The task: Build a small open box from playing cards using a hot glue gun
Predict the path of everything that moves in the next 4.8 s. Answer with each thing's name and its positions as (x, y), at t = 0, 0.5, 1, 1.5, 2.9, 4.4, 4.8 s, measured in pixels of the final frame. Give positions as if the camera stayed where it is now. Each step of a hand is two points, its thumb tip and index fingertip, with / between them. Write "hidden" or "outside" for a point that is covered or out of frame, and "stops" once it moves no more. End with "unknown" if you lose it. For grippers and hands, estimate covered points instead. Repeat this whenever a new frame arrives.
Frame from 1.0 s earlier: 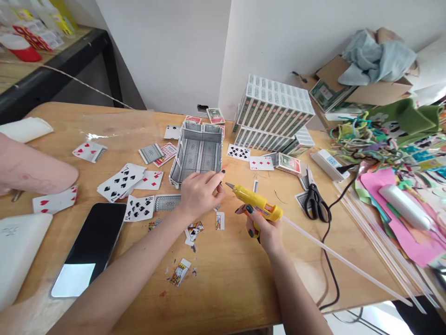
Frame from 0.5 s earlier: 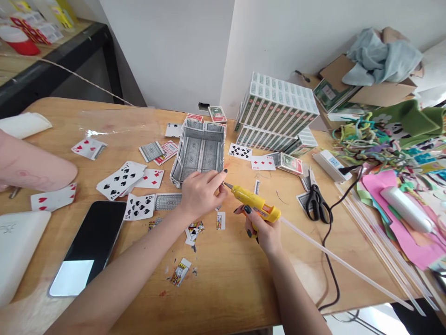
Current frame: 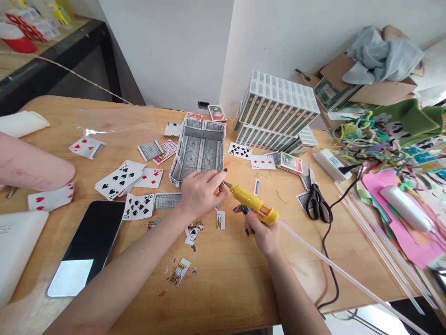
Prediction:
yellow hot glue gun: (254, 205) (253, 206) (252, 205) (260, 203) (276, 192) stops
small cut face-card strip: (220, 220) (220, 220) (220, 220) (220, 220) (220, 225) (226, 187) (225, 186)
right hand: (243, 209)/(236, 210) (242, 210)/(237, 210) (243, 209)/(238, 212) (249, 206)/(241, 207) (227, 227)/(223, 223) (229, 192)/(232, 204) (230, 193)/(231, 202)

